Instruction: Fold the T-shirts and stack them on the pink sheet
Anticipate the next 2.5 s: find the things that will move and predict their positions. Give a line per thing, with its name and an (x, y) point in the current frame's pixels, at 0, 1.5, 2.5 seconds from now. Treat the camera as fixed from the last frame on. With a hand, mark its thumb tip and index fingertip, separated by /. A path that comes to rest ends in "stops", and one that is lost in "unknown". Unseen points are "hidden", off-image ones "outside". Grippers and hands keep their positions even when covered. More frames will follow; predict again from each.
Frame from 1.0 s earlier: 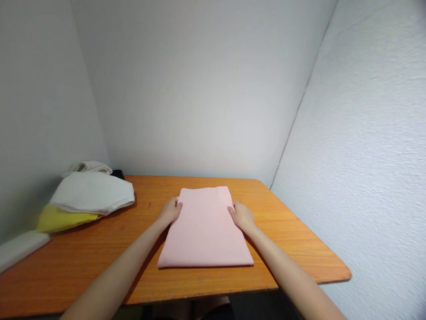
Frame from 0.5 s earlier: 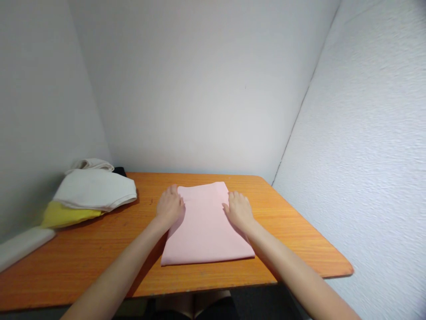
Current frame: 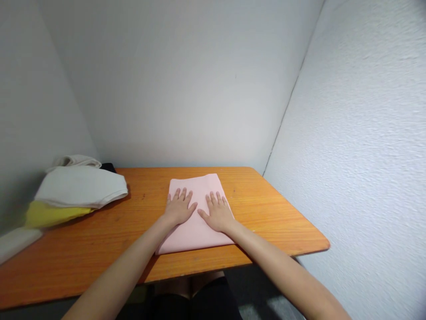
pink sheet: (198, 212) (222, 229) (285, 214)
left hand: (196, 204)/(191, 193) (207, 187)/(198, 189) (281, 222)/(263, 205)
right hand: (199, 211)/(208, 196) (256, 220)/(262, 222) (295, 216)/(299, 208)

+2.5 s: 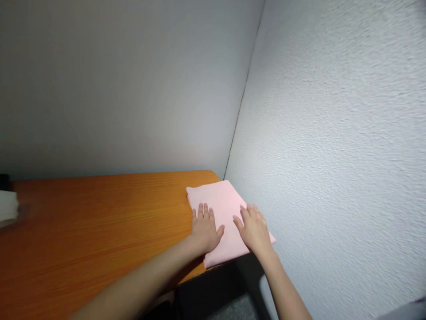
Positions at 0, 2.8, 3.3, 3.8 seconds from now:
white T-shirt: (7, 205) (82, 267) outside outside
right hand: (238, 217)/(243, 208) outside/(98, 316) outside/(193, 289) (263, 301)/(239, 257)

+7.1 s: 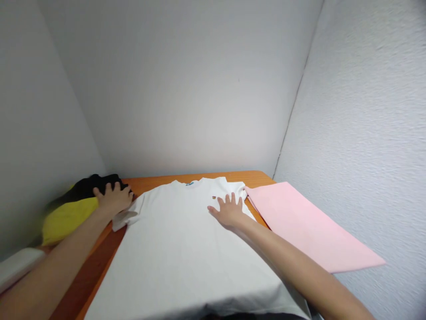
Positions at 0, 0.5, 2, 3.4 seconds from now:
right hand: (209, 205)/(219, 196) (212, 194)/(221, 185) (197, 249)/(205, 222) (239, 179)/(239, 179)

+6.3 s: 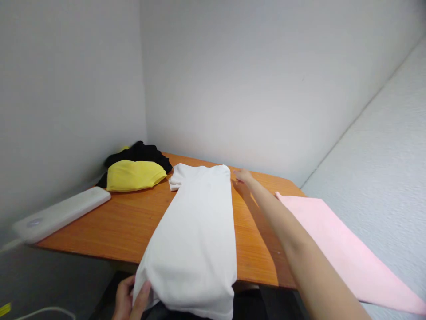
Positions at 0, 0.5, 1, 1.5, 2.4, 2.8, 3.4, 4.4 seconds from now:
white T-shirt: hidden (209, 237) (219, 237) (219, 232) (227, 243) (220, 229) (214, 221) (219, 224)
right hand: (232, 171)/(234, 173) (236, 167)/(236, 169) (260, 192)/(260, 186) outside/(288, 314) (228, 190)/(232, 180) (211, 189)/(221, 179) (211, 184)/(214, 178) (226, 180)/(224, 183)

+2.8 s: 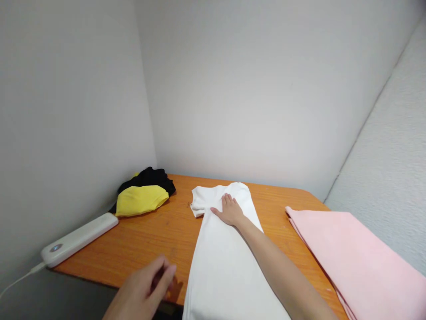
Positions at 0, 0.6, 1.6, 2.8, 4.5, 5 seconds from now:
white T-shirt: (225, 253) (221, 244) (227, 247) (228, 254) (221, 258) (218, 249)
right hand: (212, 209)/(224, 197) (211, 203)/(214, 197) (227, 198)/(225, 201) (214, 210)/(222, 198) (206, 214)/(220, 199) (205, 214)/(219, 199)

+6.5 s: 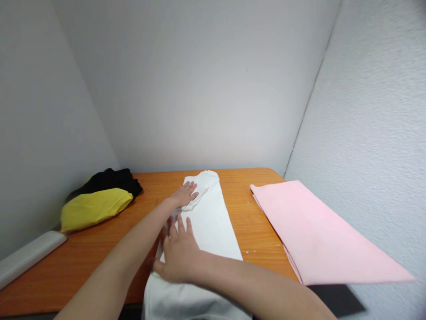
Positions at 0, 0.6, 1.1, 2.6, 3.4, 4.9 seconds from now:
white T-shirt: (206, 236) (206, 236) (206, 236) (206, 268) (205, 230) (201, 274)
left hand: (197, 194)/(196, 186) (196, 209)/(193, 199) (195, 218)/(193, 205) (146, 268)/(145, 258) (202, 227)/(201, 212) unknown
right hand: (148, 264)/(164, 228) (210, 250)/(211, 223) (220, 258)/(220, 228) (256, 270)/(258, 279) (207, 228)/(213, 210) (234, 268)/(248, 258)

